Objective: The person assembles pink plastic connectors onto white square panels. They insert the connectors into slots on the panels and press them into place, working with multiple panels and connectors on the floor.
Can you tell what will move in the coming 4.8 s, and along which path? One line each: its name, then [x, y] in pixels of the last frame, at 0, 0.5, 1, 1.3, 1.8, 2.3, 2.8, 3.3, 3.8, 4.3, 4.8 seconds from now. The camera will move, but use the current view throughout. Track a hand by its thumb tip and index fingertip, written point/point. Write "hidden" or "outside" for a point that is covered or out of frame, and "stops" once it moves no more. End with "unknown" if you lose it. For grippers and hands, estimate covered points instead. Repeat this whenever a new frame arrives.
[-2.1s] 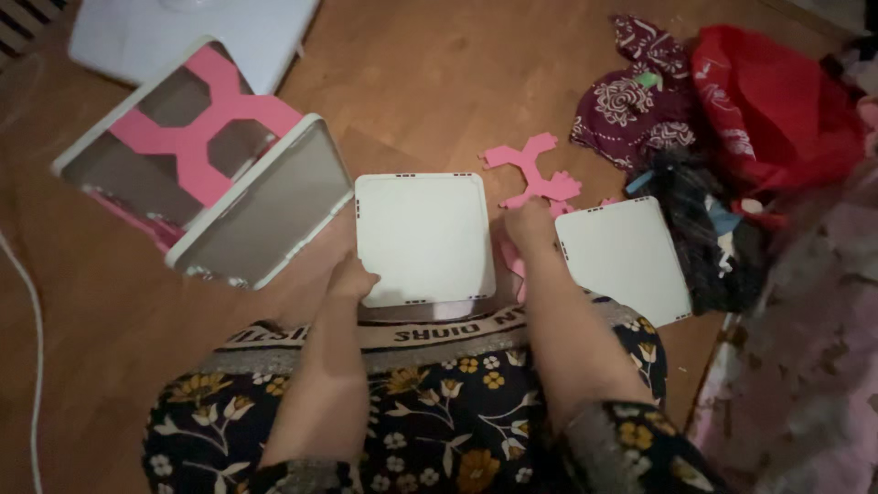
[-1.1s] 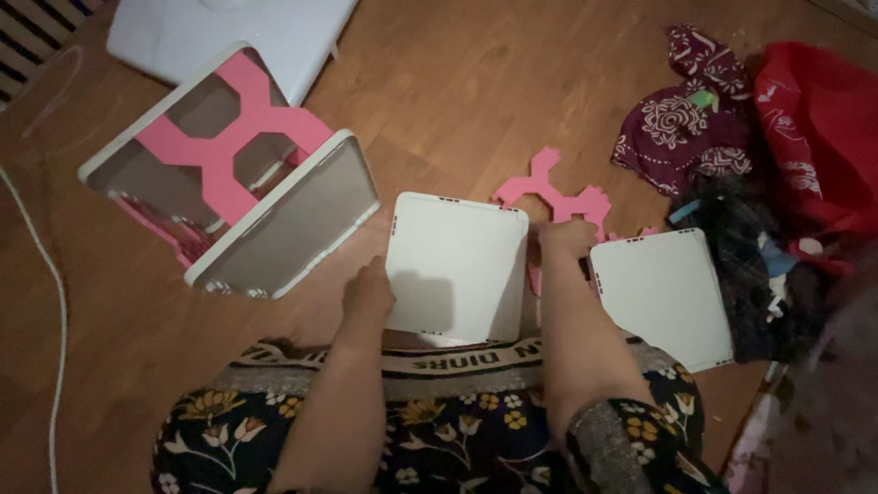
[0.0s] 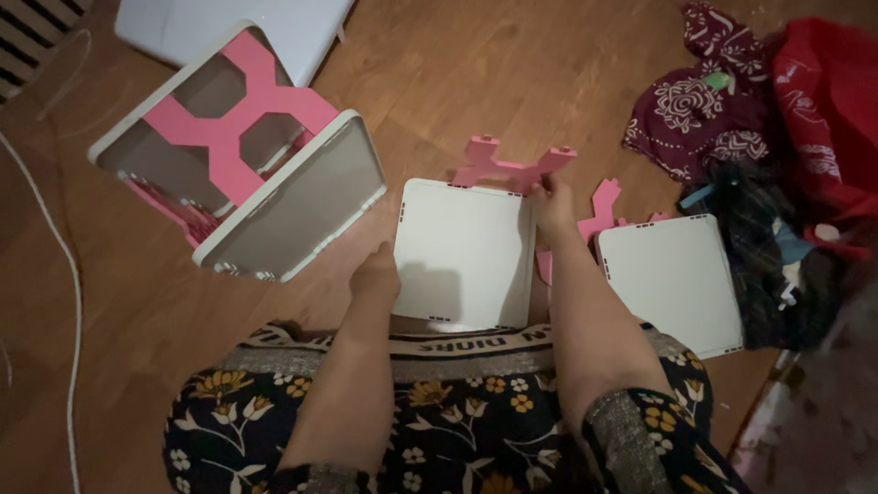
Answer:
white square panel: [464, 254] [464, 254] [472, 246] [478, 228] [468, 209] [468, 209] [468, 209] [457, 180] [446, 185] stops
pink X-shaped connector: [510, 169] [506, 174] [498, 137] [478, 178] [448, 208] [442, 211] [437, 218] [456, 227] [460, 230] [457, 236] [454, 235]
left hand: [386, 260]/[387, 255] [384, 270]/[385, 255] [407, 274]/[399, 262] [421, 271]/[409, 264] [417, 273]/[417, 264] [404, 268]/[405, 259] [392, 237]/[391, 224] [405, 234]/[408, 216] [418, 248]/[413, 237] stops
right hand: [536, 186]/[535, 174] [534, 189]/[533, 182] [511, 181]/[515, 172] [473, 221]/[477, 219] [458, 251]/[464, 251] [450, 255]/[461, 258] [446, 263]/[452, 261] [492, 234]/[486, 244] [499, 243]/[498, 231] [502, 243]/[502, 237] [499, 220]/[523, 191]

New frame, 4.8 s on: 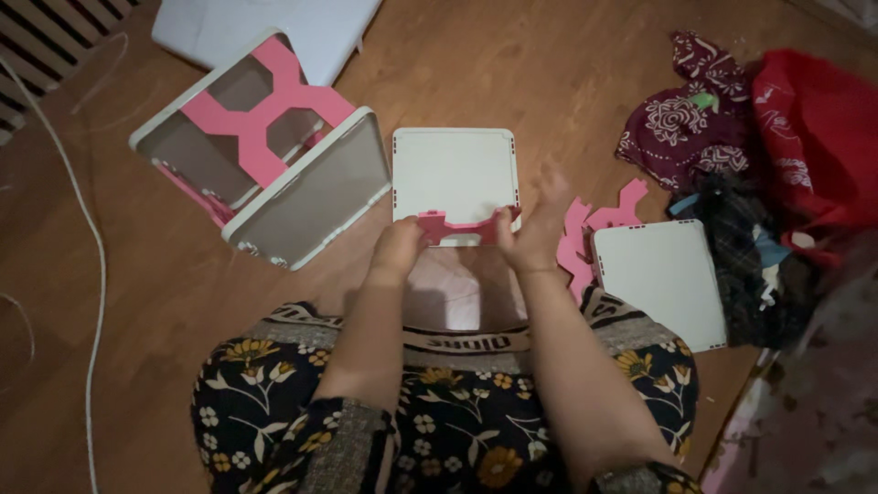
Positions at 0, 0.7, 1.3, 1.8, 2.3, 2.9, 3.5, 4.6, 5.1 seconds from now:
pink X-shaped connector: [464, 228] [467, 224] [470, 226] [470, 223] [473, 220] [480, 223] [479, 223] [472, 229] [472, 202]
left hand: [429, 240]/[421, 232] [427, 240]/[420, 230] [401, 249]/[391, 244] [403, 247]/[389, 243] [443, 238]/[441, 211] [448, 240]/[447, 230] [445, 239]/[442, 232] [441, 237]/[439, 222] [447, 208]/[423, 173]
right hand: [509, 211]/[531, 184] [450, 243]/[456, 229] [461, 233]/[461, 228] [459, 230]/[460, 228] [455, 246]/[458, 231] [475, 158]/[469, 188] [486, 160]/[485, 185] [498, 238]/[492, 235] [512, 221]/[513, 207]

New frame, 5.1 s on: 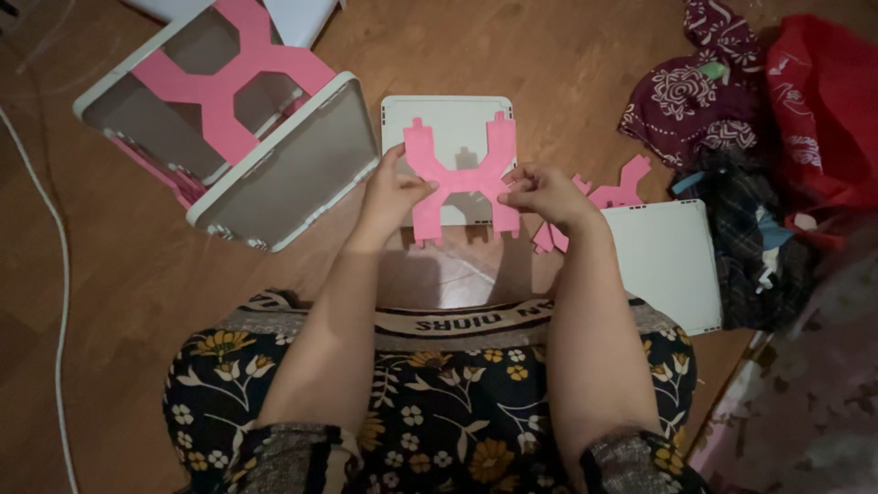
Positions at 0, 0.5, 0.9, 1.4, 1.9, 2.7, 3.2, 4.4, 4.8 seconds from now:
pink X-shaped connector: [462, 180] [461, 165] [469, 171] [466, 167] [453, 161] [459, 195] stops
left hand: [435, 186]/[409, 147] [435, 169]/[423, 145] [449, 186]/[448, 171] [427, 177]/[402, 157] [407, 160]/[402, 146] [427, 184]/[423, 174] [430, 185]/[426, 175] [431, 200]/[426, 193] [427, 200]/[429, 193]
right hand: [505, 200]/[506, 185] [512, 167]/[521, 150] [477, 178]/[477, 155] [527, 153]/[522, 148] [534, 159]/[531, 145] [495, 191]/[495, 178] [495, 194]/[495, 180] [506, 151]/[514, 148] [467, 135]/[459, 170]

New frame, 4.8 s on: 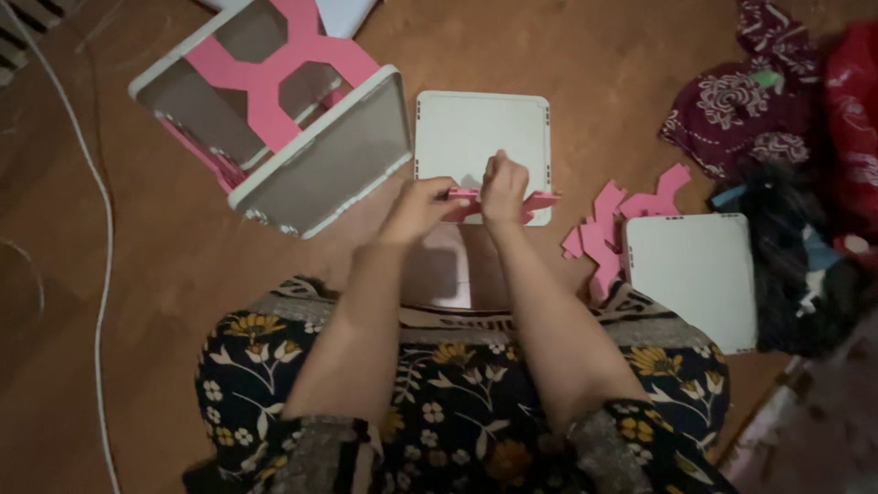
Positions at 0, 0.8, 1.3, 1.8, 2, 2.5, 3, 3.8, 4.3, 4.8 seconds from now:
white square panel: [483, 156] [483, 156] [492, 159] [507, 167] [504, 165] [498, 175] [497, 195] [486, 208] stops
pink X-shaped connector: [497, 204] [503, 207] [518, 222] [591, 200] stops
pink X-shaped connector: [601, 240] [601, 240] [601, 240] [614, 234] [613, 225] [622, 186] [872, 145] [539, 189] [536, 189] [513, 170]
left hand: [461, 205]/[463, 197] [462, 212]/[459, 205] [477, 213]/[480, 200] [485, 239]/[478, 198] [447, 240]/[455, 210] [475, 248]/[467, 241] [471, 247]/[469, 247] [474, 197]/[475, 183] [469, 194]/[462, 184] [492, 204]/[486, 181]
right hand: [508, 141]/[497, 176] [508, 139]/[494, 171] [644, 166]/[637, 182] [597, 232]/[600, 231] [581, 239]/[593, 233] [617, 167]/[635, 170] [870, 131]/outside [594, 147]/[580, 131] [602, 165]/[595, 150] [556, 176]/[569, 139]

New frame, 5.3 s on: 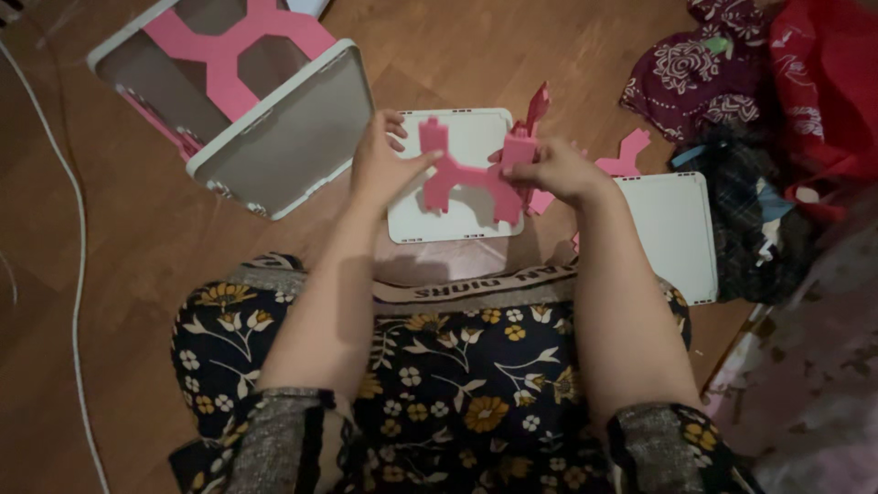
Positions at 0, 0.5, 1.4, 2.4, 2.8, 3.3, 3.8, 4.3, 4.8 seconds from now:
pink X-shaped connector: [473, 174] [452, 213] [447, 213] [444, 214] [442, 217] [451, 206] [455, 212] [455, 212] [441, 219]
left hand: [439, 165]/[408, 132] [414, 211]/[414, 196] [410, 212]/[412, 194] [406, 215]/[407, 198] [407, 216]/[406, 204] [410, 221]/[406, 213] [414, 220]/[411, 217] [417, 227]/[414, 218] [404, 235]/[406, 217]
right hand: [507, 176]/[496, 165] [485, 210]/[475, 197] [484, 213]/[473, 200] [482, 216]/[474, 203] [467, 180]/[470, 154] [454, 130]/[447, 161] [453, 153]/[450, 176] [467, 127]/[464, 156] [413, 139]/[420, 154]

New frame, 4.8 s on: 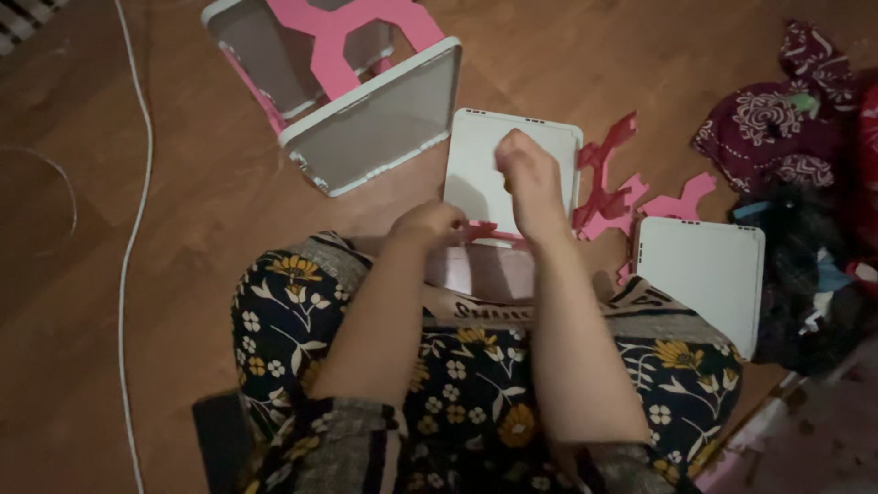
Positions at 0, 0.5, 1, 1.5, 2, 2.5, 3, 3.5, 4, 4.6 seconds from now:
white square panel: [510, 178] [510, 178] [510, 178] [511, 189] [526, 144] [530, 153] [539, 154] [521, 164] [553, 160] [535, 161]
pink X-shaped connector: [497, 235] [516, 237] [513, 240] [503, 246] [567, 194] [591, 196] [638, 177] [672, 92] stops
pink X-shaped connector: [620, 214] [620, 214] [620, 214] [620, 214] [666, 179] [719, 170] stops
left hand: [458, 244]/[461, 226] [463, 245]/[462, 245] [463, 242]/[458, 236] [464, 259]/[466, 241] [500, 250]/[516, 219] [474, 211]/[477, 168] [482, 205]/[473, 188] [475, 208]/[475, 177] [518, 231]/[523, 210] [477, 199]/[480, 199]
right hand: [502, 159]/[504, 174] [478, 240]/[481, 241] [471, 245]/[478, 245] [545, 253]/[541, 214] [620, 179]/[638, 179] [572, 197]/[583, 190] [642, 175]/[620, 181] [610, 181]/[604, 184] [615, 175]/[622, 172] [651, 190]/[659, 189]

